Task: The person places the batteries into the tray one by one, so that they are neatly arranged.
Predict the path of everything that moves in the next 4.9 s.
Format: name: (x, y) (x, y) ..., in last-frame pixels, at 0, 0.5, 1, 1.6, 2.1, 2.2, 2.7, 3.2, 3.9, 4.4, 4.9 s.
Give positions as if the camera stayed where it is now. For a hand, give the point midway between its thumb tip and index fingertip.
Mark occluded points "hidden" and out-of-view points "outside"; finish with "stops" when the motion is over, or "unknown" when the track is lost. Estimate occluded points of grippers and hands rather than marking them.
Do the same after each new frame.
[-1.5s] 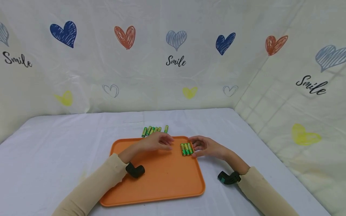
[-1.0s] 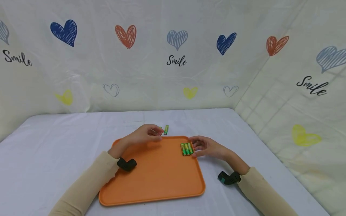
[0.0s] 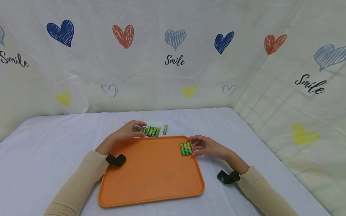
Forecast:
green and yellow battery: (144, 131) (144, 131) (144, 131) (144, 129) (146, 128) (147, 128) (153, 130) (160, 134) (170, 140) (175, 145) (177, 147)
left hand: (150, 131) (150, 132) (150, 132) (149, 130) (151, 130) (152, 130) (158, 131) (166, 135) (175, 141) (181, 146) (184, 148)

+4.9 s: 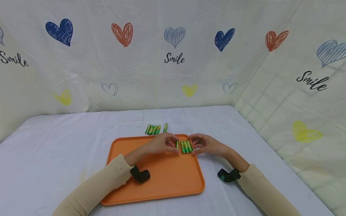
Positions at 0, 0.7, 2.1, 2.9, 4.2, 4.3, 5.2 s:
left hand: (184, 146) (185, 148) (175, 141) (162, 133) (153, 130) stops

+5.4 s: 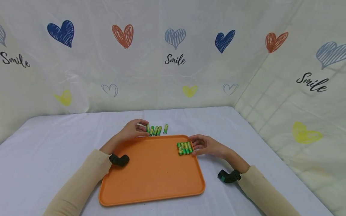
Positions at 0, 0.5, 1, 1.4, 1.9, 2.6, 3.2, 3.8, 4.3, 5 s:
green and yellow battery: (148, 128) (150, 129) (158, 132) (164, 136) (169, 141) (173, 146) (175, 148) stops
left hand: (153, 130) (156, 130) (163, 133) (170, 137) (174, 141) (178, 147) (181, 149) (181, 149) (180, 147) (177, 145)

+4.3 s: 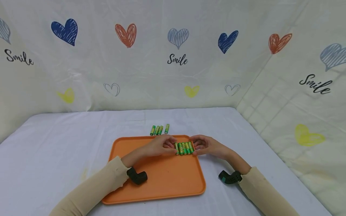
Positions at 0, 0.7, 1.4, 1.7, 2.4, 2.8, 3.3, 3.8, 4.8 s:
left hand: (181, 147) (178, 145) (168, 134) (165, 132) (158, 130) (159, 129) (159, 130) (158, 130) (158, 126)

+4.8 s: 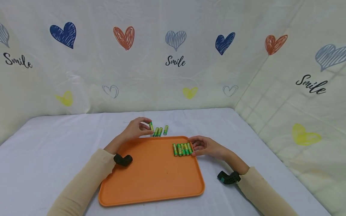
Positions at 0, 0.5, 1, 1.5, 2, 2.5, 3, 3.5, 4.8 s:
green and yellow battery: (151, 127) (157, 130) (163, 134) (167, 139) (170, 146) (171, 148) stops
left hand: (156, 127) (162, 131) (168, 135) (172, 140) (175, 148) (177, 150) (177, 150) (177, 149) (169, 140)

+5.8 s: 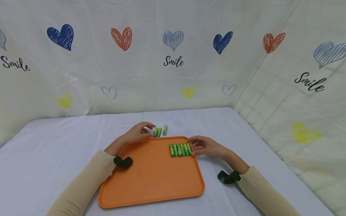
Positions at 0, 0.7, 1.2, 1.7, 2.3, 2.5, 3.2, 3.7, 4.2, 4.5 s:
green and yellow battery: (155, 133) (155, 133) (155, 132) (154, 132) (153, 131) (153, 131) (157, 131) (161, 136) (165, 142) (166, 147)
left hand: (158, 131) (160, 131) (160, 133) (159, 133) (159, 133) (159, 132) (162, 133) (166, 137) (170, 143) (172, 148)

